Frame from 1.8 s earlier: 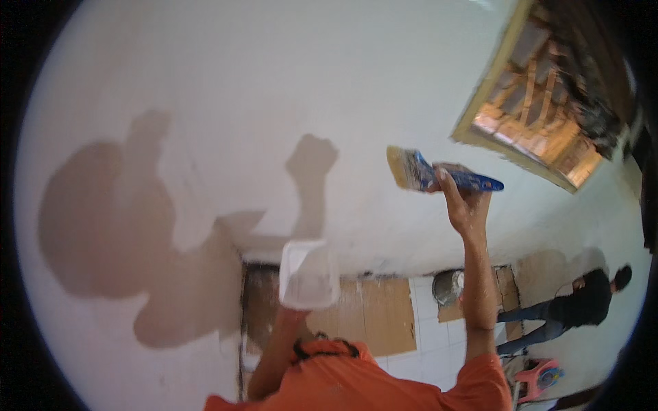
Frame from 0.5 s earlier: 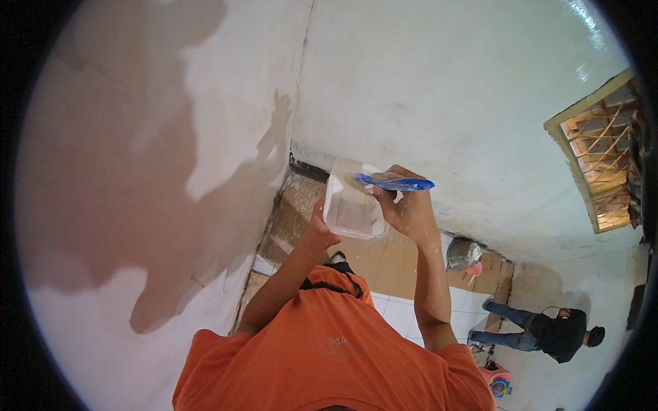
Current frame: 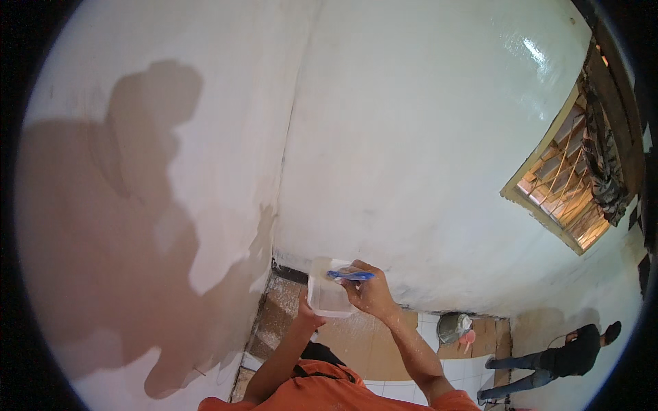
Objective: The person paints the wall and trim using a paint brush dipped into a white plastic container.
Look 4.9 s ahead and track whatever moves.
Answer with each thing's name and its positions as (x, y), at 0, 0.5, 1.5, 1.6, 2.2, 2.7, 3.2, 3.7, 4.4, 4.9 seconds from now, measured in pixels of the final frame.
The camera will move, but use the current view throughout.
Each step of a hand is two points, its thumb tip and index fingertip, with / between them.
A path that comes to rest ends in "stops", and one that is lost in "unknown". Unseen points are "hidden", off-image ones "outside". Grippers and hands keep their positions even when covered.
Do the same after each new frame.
blue-handled paint brush: (344, 275) (350, 246) outside outside outside outside (434, 13) outside (465, 46) (469, 72)
white plastic container: (332, 288) (328, 260) (335, 219) (332, 225) (316, 247) (311, 255) (316, 261) (321, 270) (318, 284) (314, 294)
left hand: (323, 304)/(331, 279) (311, 253)/(327, 245) (311, 214)/(329, 202) (320, 226)/(331, 213) (330, 258)/(320, 239) (306, 258)/(307, 245) (324, 272)/(314, 253) (327, 275)/(324, 260) (298, 282)/(310, 274) (304, 300)/(312, 289)
right hand: (348, 278)/(343, 271) (346, 249)/(343, 241) outside outside outside outside (428, 17)/(430, 14) (459, 2)/outside (467, 49)/(463, 38) (469, 73)/(464, 70)

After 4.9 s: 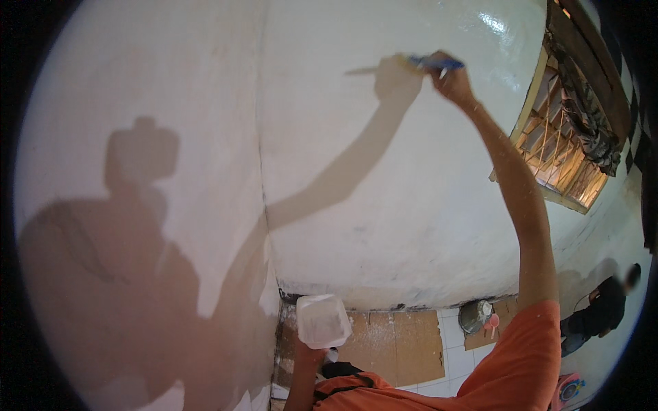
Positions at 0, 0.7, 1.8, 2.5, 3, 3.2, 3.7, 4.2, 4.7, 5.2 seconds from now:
blue-handled paint brush: (429, 64) (369, 130) (282, 95) (271, 100) (306, 249) (327, 294) (330, 317) (343, 316) (357, 308) (352, 287)
white plastic container: (323, 321) (317, 325) (297, 328) (297, 325) (298, 325) (305, 328) (335, 328) (341, 323) (346, 323) (345, 304)
left hand: (313, 329)/(319, 316) (295, 329)/(310, 319) (272, 337)/(288, 320) (274, 331)/(291, 314) (275, 333)/(292, 314) (281, 330)/(297, 312) (312, 325)/(331, 315) (320, 322)/(337, 314) (333, 323)/(344, 315) (328, 304)/(342, 297)
right hand: (429, 65)/(423, 63) (377, 136)/(373, 130) (293, 96)/(291, 90) (284, 96)/(279, 93) (300, 257)/(299, 252) (320, 300)/(318, 295) (336, 318)/(333, 315) (347, 319)/(342, 313) (353, 313)/(353, 307) (355, 290)/(350, 285)

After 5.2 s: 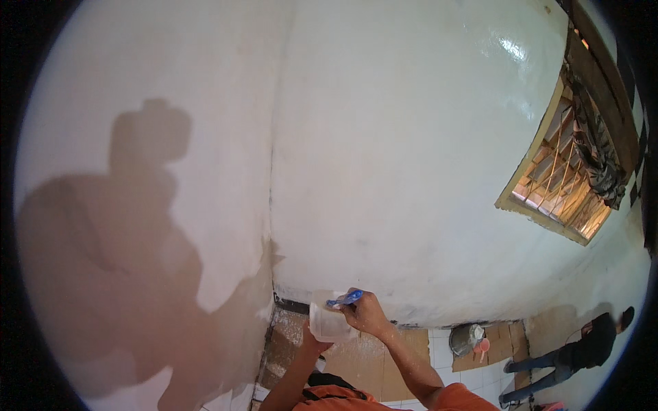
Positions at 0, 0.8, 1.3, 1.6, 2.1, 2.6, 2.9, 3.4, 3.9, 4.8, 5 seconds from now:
blue-handled paint brush: (342, 300) (322, 285) (351, 162) (370, 11) (332, 109) (330, 27) (287, 156) (286, 54) (282, 168) (283, 145) (283, 110)
white plastic container: (332, 316) (314, 299) (316, 274) (311, 287) hidden hidden hidden (287, 342) (284, 346) (275, 356) (276, 355)
left hand: (315, 314)/(330, 309) (298, 299)/(311, 291) (294, 273)/(315, 261) (289, 291)/(307, 278) unknown
right hand: (345, 304)/(341, 298) (319, 293)/(314, 288) (348, 172)/(349, 169) (366, 13)/(373, 11) (338, 119)/(331, 103) (332, 34)/(334, 31) (298, 157)/(294, 148) (295, 67)/(294, 62) (288, 172)/(288, 168) (290, 153)/(292, 148) (291, 117)/(291, 110)

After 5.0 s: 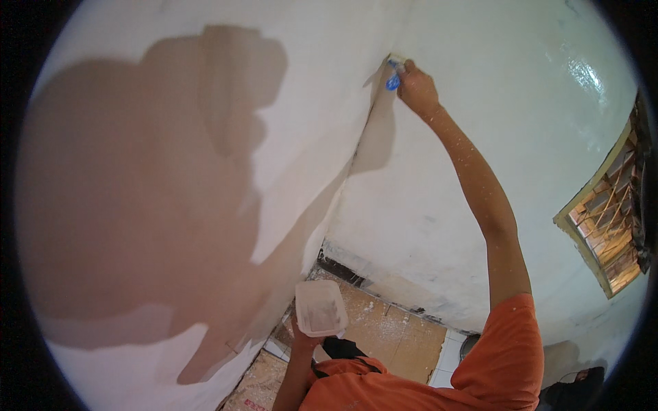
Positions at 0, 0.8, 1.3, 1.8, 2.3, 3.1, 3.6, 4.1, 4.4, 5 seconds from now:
blue-handled paint brush: (395, 73) (460, 19) (437, 120) (442, 130) (508, 83) (518, 97) (425, 143) (403, 127) (381, 119) (360, 167)
white plastic container: (321, 308) (326, 305) (334, 300) (333, 302) (331, 303) (331, 304) (336, 300) (323, 298) (320, 296) (315, 297)
left hand: (298, 308)/(318, 295) (306, 305)/(322, 294) (311, 299)/(330, 289) unknown
right hand: (402, 82)/(402, 75) (459, 25)/(465, 25) (443, 127)/(443, 122) (444, 140)/(442, 129) (508, 87)/(507, 73) (518, 99)/(518, 96) (430, 149)/(431, 147) (408, 138)/(409, 129) (389, 127)/(389, 123) (369, 175)/(367, 169)

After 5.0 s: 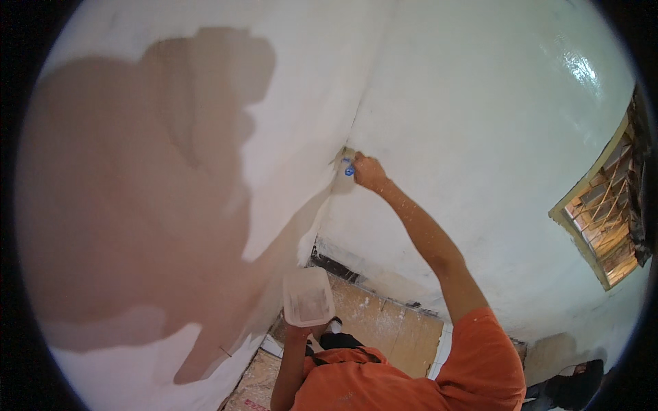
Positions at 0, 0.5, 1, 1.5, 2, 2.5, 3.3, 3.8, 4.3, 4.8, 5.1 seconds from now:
blue-handled paint brush: (350, 164) (419, 98) (390, 147) (370, 192) (408, 136) (425, 152) (498, 163) (442, 217) (480, 198) (437, 290) (453, 311)
white plastic container: (308, 297) (307, 302) (311, 305) (312, 301) hidden hidden hidden (324, 330) (330, 323) (357, 308) (370, 308)
left hand: (286, 300)/(305, 285) (286, 300)/(305, 285) (288, 306)/(306, 294) (303, 307)/(309, 293) unknown
right hand: (359, 172)/(356, 166) (419, 107)/(421, 98) (396, 156)/(393, 144) (378, 202)/(374, 194) (409, 144)/(409, 134) (429, 159)/(427, 144) (497, 169)/(499, 149) (448, 223)/(445, 214) (480, 207)/(479, 190) (438, 289)/(436, 290) (461, 312)/(460, 310)

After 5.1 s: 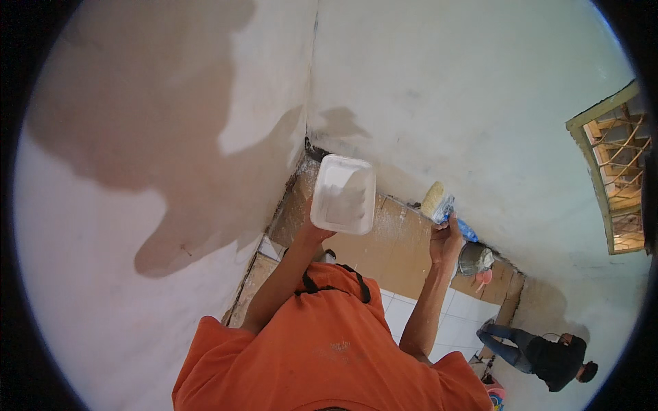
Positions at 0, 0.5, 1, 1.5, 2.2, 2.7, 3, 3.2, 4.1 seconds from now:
blue-handled paint brush: (445, 211) (366, 174) (359, 184) (356, 199) (367, 155) (360, 156) (353, 155) (345, 165) (338, 144)
white plastic container: (343, 195) (349, 200) (337, 204) (331, 211) (340, 181) (342, 177) (341, 175) (339, 173) (323, 163)
left hand: (318, 186)/(346, 176) (325, 186)/(351, 183) (316, 186)/(343, 185) (313, 197)/(339, 192) (327, 168)/(348, 166) (325, 175)/(344, 173) unknown
right hand: (454, 213)/(453, 211) (367, 184)/(371, 181) (356, 191)/(354, 182) (351, 204)/(354, 201) (365, 156)/(361, 146) (362, 159)/(360, 152) (350, 159)/(352, 156) (344, 174)/(352, 172) (329, 141)/(327, 134)

